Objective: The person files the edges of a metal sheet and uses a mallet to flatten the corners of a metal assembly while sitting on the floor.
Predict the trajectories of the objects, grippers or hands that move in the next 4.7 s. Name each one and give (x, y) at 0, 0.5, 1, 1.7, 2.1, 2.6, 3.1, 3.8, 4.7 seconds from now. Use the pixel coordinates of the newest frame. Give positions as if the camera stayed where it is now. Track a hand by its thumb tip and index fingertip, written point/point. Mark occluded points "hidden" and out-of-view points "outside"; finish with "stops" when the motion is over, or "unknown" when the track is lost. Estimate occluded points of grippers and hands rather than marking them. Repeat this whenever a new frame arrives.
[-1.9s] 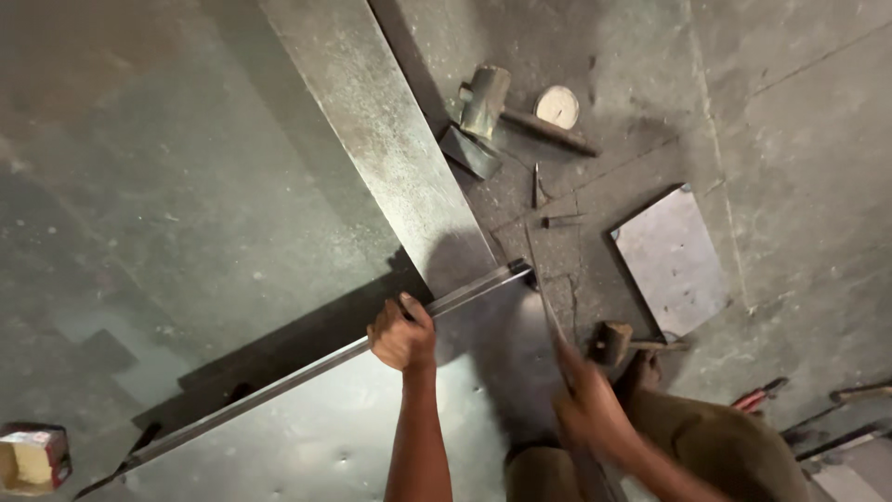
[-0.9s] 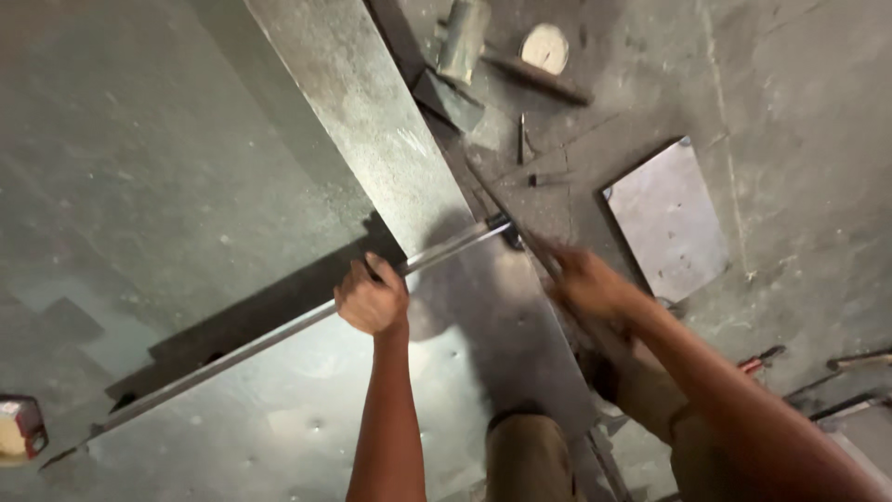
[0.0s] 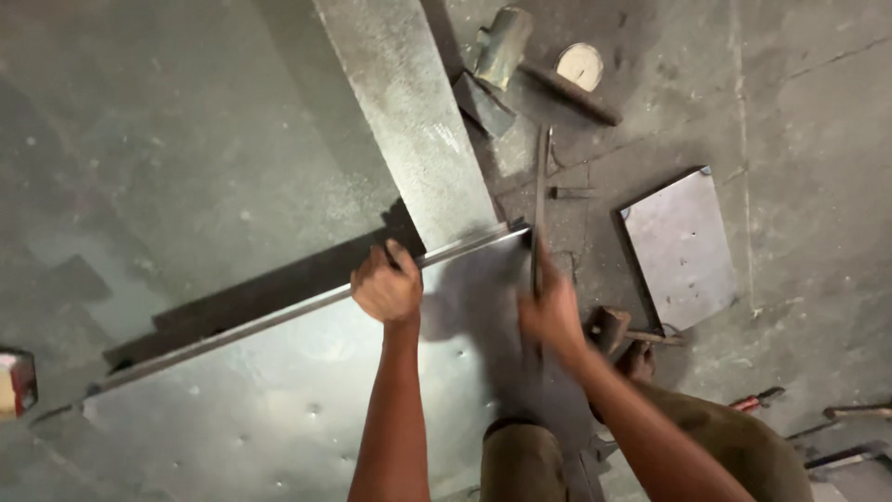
long flat metal file: (538, 251) (694, 269) (560, 221) (612, 253) (561, 299) (550, 241) (549, 214) (531, 317) outside
left hand: (388, 240)/(387, 261) (322, 288)/(291, 280) (276, 311)/(263, 309) (277, 314)/(265, 310) (272, 315)/(261, 312) (267, 316)/(258, 314) (252, 316)/(240, 317) (388, 283)/(371, 270) (494, 334)/(494, 308)
right hand: (536, 299)/(548, 249) (668, 293)/(627, 233) (563, 248)/(564, 236) (605, 263)/(595, 241) (572, 338)/(552, 269) (558, 298)/(547, 237) (549, 256)/(550, 198) (527, 378)/(545, 308) outside

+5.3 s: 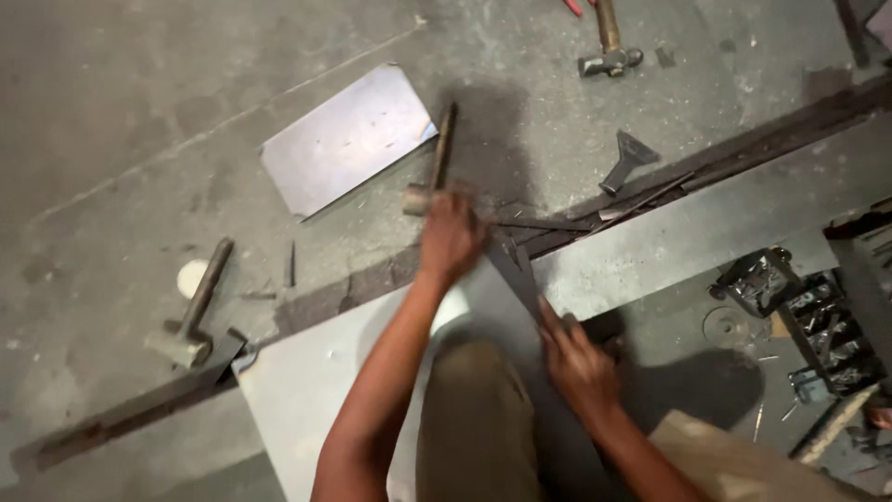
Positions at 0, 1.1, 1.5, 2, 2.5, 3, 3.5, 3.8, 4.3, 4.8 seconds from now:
long flat metal file: (530, 296) (534, 314) (578, 211) (505, 271) (553, 349) (564, 365) (552, 340) (487, 234) (489, 240) (497, 248)
small pointed metal chisel: (507, 248) (488, 235) (481, 231) (499, 206) stops
left hand: (485, 206)/(463, 174) (496, 245)/(454, 196) (492, 240)/(480, 227) (445, 176)/(418, 152) (516, 265)/(470, 215) (533, 279)/(485, 219) (515, 259)/(472, 222) (446, 168)/(413, 150) (448, 179)/(408, 154) (461, 184)/(426, 160)
right hand: (544, 334)/(536, 299) (564, 366)/(560, 338) (589, 271)/(596, 237) (535, 319)/(533, 277) (576, 391)/(568, 356) (581, 407)/(580, 381) (557, 361)/(552, 325) (533, 302)/(524, 267) (540, 315)/(532, 277) (542, 315)/(538, 281)

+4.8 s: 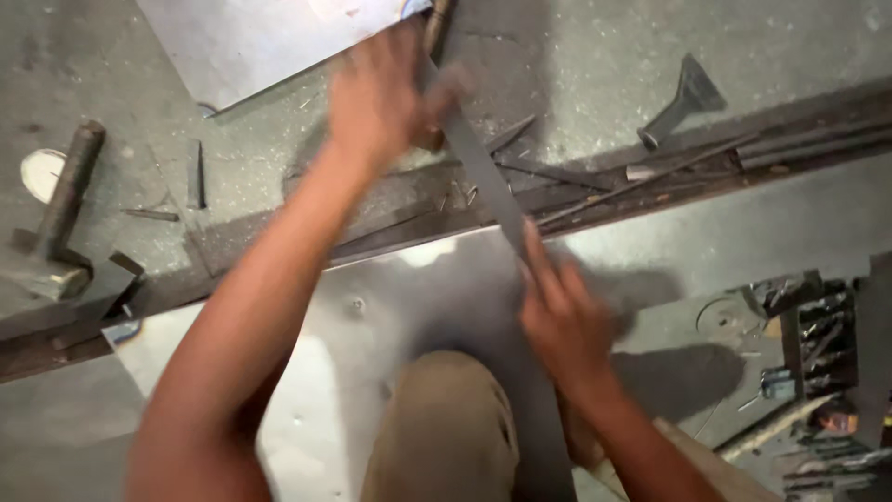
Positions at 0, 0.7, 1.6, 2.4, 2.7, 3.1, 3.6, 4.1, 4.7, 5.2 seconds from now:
long flat metal file: (499, 198) (521, 227) (630, 305) (553, 260) (581, 313) (538, 248) (551, 286) (537, 324) (629, 320) (559, 336)
left hand: (465, 92)/(413, 40) (490, 111)/(439, 49) (350, 207)/(333, 214) (354, 212)/(339, 228) (353, 216)/(343, 234) (358, 214)/(344, 224) (361, 214)/(346, 229) stops
right hand: (539, 293)/(545, 251) (539, 289)/(547, 251) (632, 356)/(642, 293) (555, 302)/(550, 258) (577, 361)/(574, 300) (549, 308)/(551, 252) (550, 348)/(550, 279) (528, 366)/(544, 289) (599, 327)/(596, 270) (544, 349)/(548, 267)

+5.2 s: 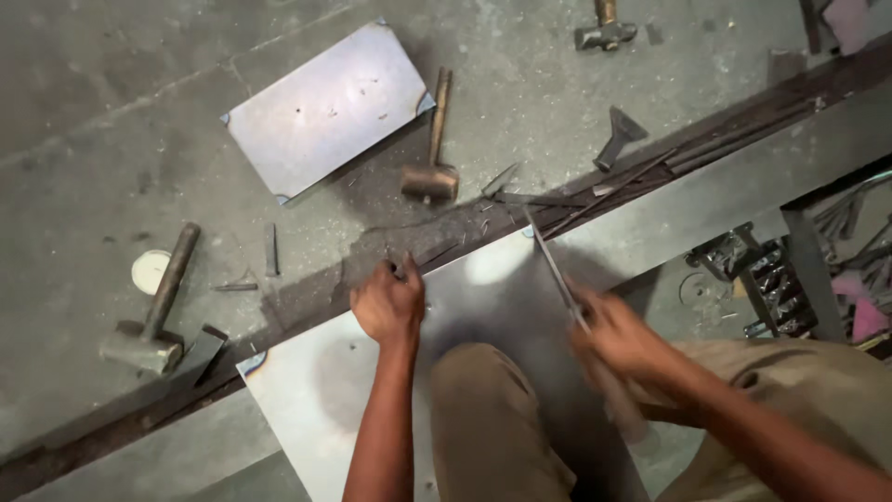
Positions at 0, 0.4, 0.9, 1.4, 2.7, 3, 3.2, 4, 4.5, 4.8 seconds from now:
long flat metal file: (574, 310) (634, 191) (560, 204) (579, 212) (592, 233) (566, 207) (580, 219) (596, 211) (649, 219) (656, 200)
left hand: (408, 257)/(393, 274) (410, 251)/(394, 270) (407, 243)/(394, 263) (407, 241)/(395, 263) (400, 228)/(384, 248) (395, 217)/(382, 242) (402, 241)/(390, 257) (409, 247)/(395, 265) stops
right hand: (566, 320)/(553, 264) (633, 219)/(594, 177) (581, 232)/(530, 218) (611, 251)/(569, 203) (610, 261)/(587, 223) (591, 247)/(575, 215) (598, 250)/(573, 216) (626, 216)/(573, 216) (640, 262)/(562, 241) (664, 228)/(603, 204)

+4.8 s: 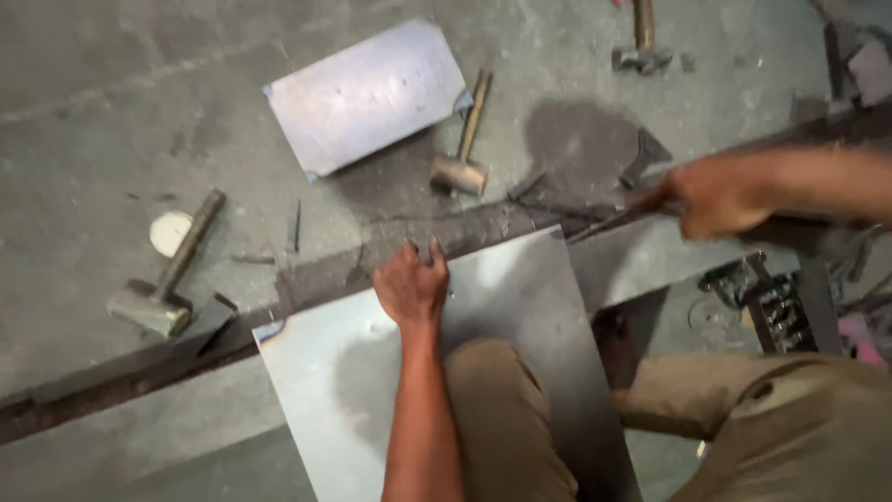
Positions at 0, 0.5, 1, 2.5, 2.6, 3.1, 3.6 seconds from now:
long flat metal file: (690, 212) (633, 231) (631, 234) (557, 251) (570, 215) (547, 230) (558, 215)
right hand: (697, 239)/(634, 213) (643, 247)/(584, 222) (659, 244)/(622, 233) (571, 304)/(558, 234) (558, 239)/(566, 186) (519, 261)/(555, 212) (547, 248)/(568, 195)

